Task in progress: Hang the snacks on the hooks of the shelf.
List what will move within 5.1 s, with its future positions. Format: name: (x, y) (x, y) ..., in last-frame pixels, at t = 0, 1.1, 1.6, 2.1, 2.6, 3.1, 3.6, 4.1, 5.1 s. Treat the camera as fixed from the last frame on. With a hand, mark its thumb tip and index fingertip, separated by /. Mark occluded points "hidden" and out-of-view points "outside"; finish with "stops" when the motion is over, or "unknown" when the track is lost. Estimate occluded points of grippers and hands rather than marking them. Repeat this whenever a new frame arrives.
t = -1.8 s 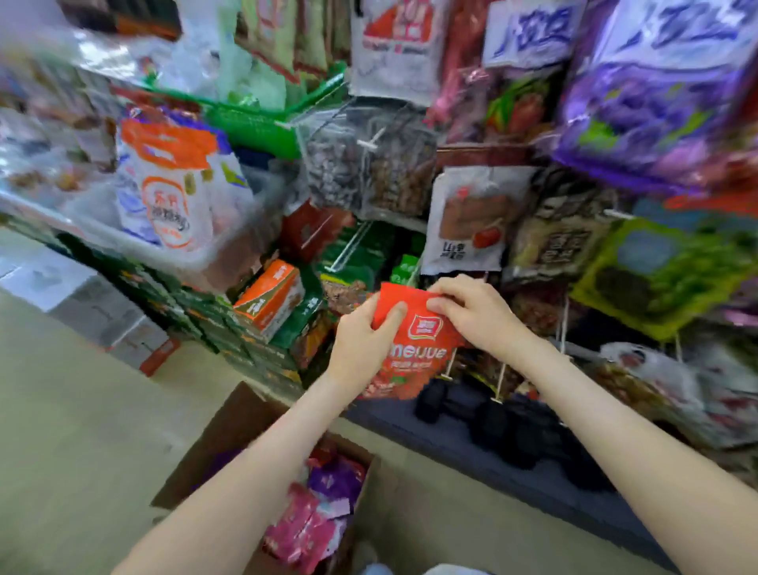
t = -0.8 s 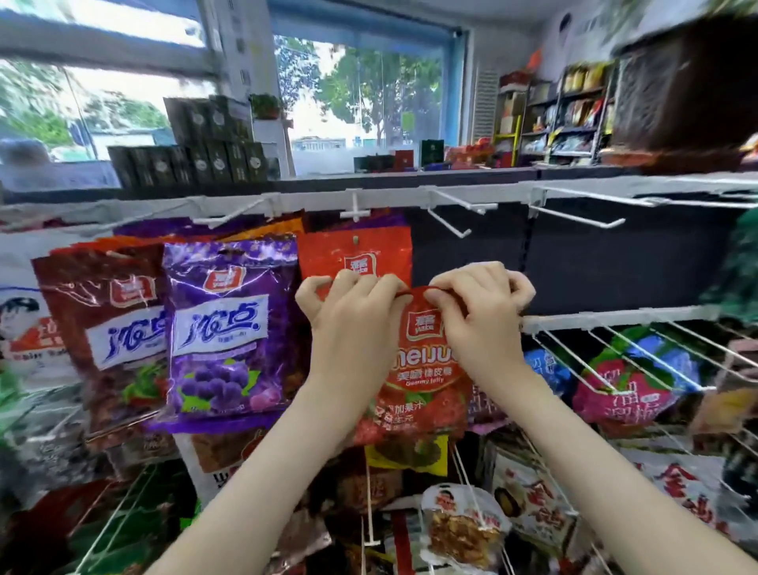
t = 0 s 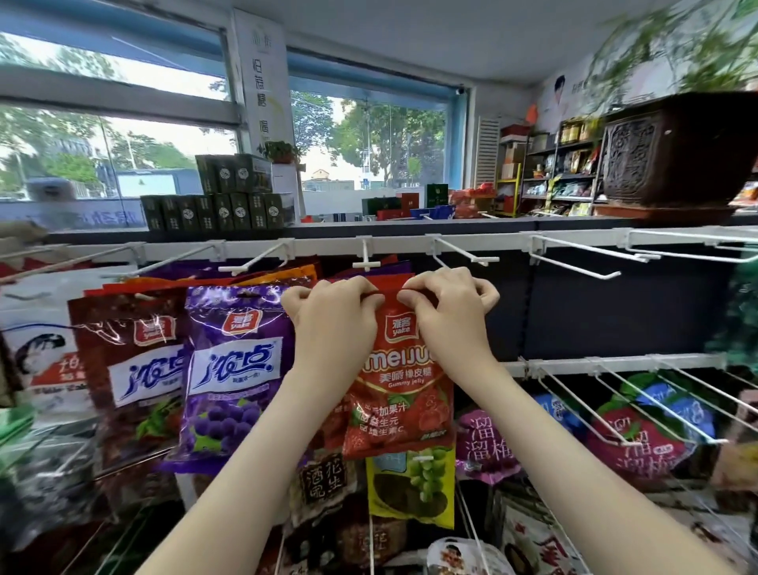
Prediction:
red Meijue gummy bag: (399, 370) (369, 360) stops
purple Meijue gummy bag: hidden hidden hidden outside outside outside outside outside (577, 563)
left hand: (375, 280)/(373, 279) (339, 309)/(336, 285) (331, 462)/(324, 402) outside outside outside outside outside (537, 452)/(522, 457)
right hand: (403, 286)/(400, 288) (379, 286)/(383, 270) (349, 451)/(347, 385) outside outside outside outside outside (553, 469)/(567, 481)

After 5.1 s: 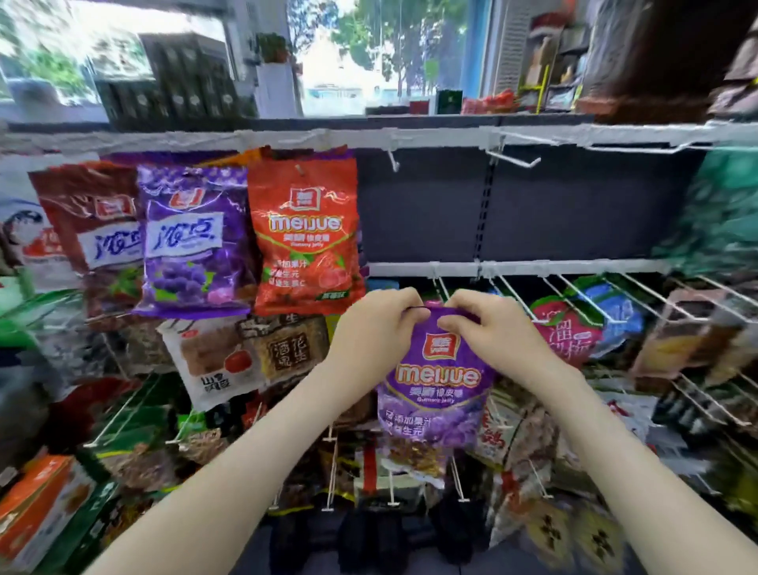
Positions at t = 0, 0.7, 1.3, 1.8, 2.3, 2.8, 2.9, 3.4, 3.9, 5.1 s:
purple Meijue gummy bag: (436, 377) (396, 230) (397, 229) (400, 225) (404, 210) (395, 203) stops
left hand: (423, 304)/(415, 310) (372, 154)/(371, 161) (382, 152)/(373, 154) (373, 150)/(373, 156) (387, 208)/(381, 158) (367, 336)/(367, 307) (343, 371)/(341, 344) outside outside outside
right hand: (437, 318)/(443, 324) (394, 154)/(396, 154) (399, 160)/(399, 166) (400, 154)/(400, 159) (410, 210)/(417, 168) (384, 334)/(377, 301) (361, 372)/(351, 338) outside outside outside

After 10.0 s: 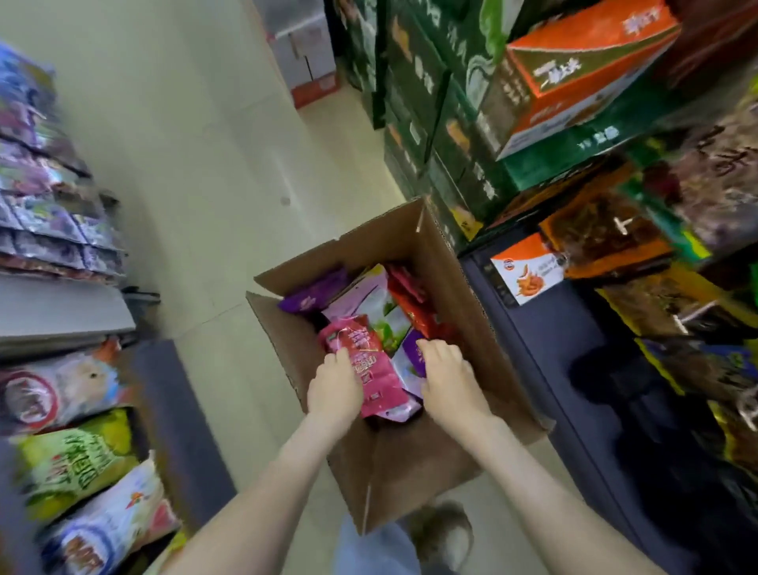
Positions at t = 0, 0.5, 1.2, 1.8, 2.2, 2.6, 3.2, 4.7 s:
pink Meijue gummy bag: (367, 362) (357, 355) (393, 376) (483, 395) outside hidden hidden hidden
left hand: (351, 373)/(347, 355) (392, 387)/(395, 368) (385, 360)/(382, 357) (456, 351)/(445, 369) outside unknown
right hand: (426, 370)/(418, 331) (402, 391)/(404, 361) (431, 389)/(440, 349) (569, 413)/(549, 417) outside unknown

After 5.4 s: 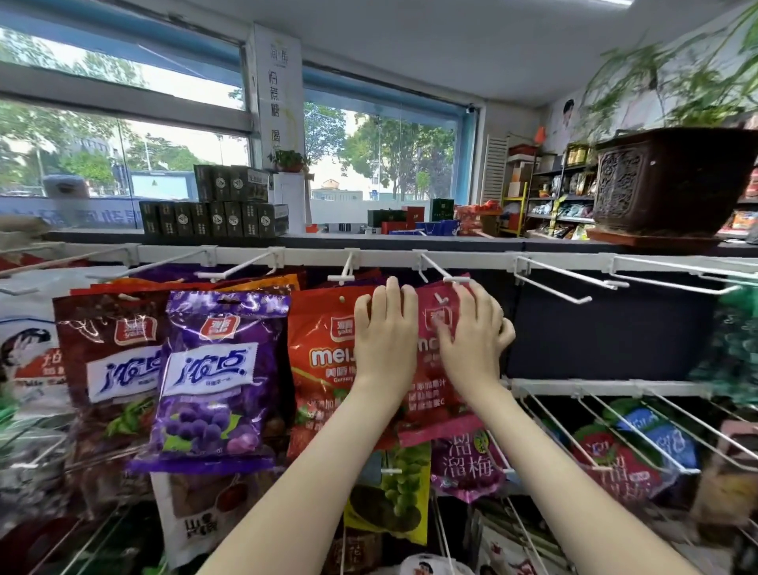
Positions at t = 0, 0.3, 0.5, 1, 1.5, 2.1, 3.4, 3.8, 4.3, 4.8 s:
pink Meijue gummy bag: outside outside outside outside outside outside outside (492, 574) (470, 387) (447, 366)
left hand: (395, 331)/(400, 296) (395, 428)/(398, 396) outside/(322, 537) outside outside outside outside (461, 465)/(452, 465) (442, 313)/(437, 319) (429, 279)/(423, 283)
right hand: (441, 319)/(455, 290) (409, 427)/(408, 387) (348, 563)/(338, 516) outside outside outside outside (475, 463)/(471, 460) (466, 309)/(465, 309) (457, 282)/(451, 284)

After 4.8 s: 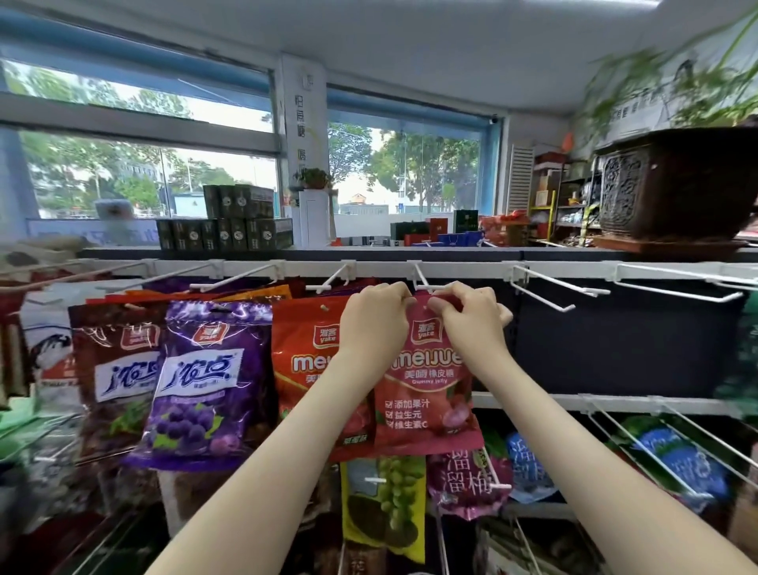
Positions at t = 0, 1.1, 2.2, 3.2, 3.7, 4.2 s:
left hand: (407, 288)/(404, 292) (395, 431)/(389, 386) outside outside outside outside
right hand: (436, 291)/(431, 293) (412, 434)/(406, 388) outside outside outside outside

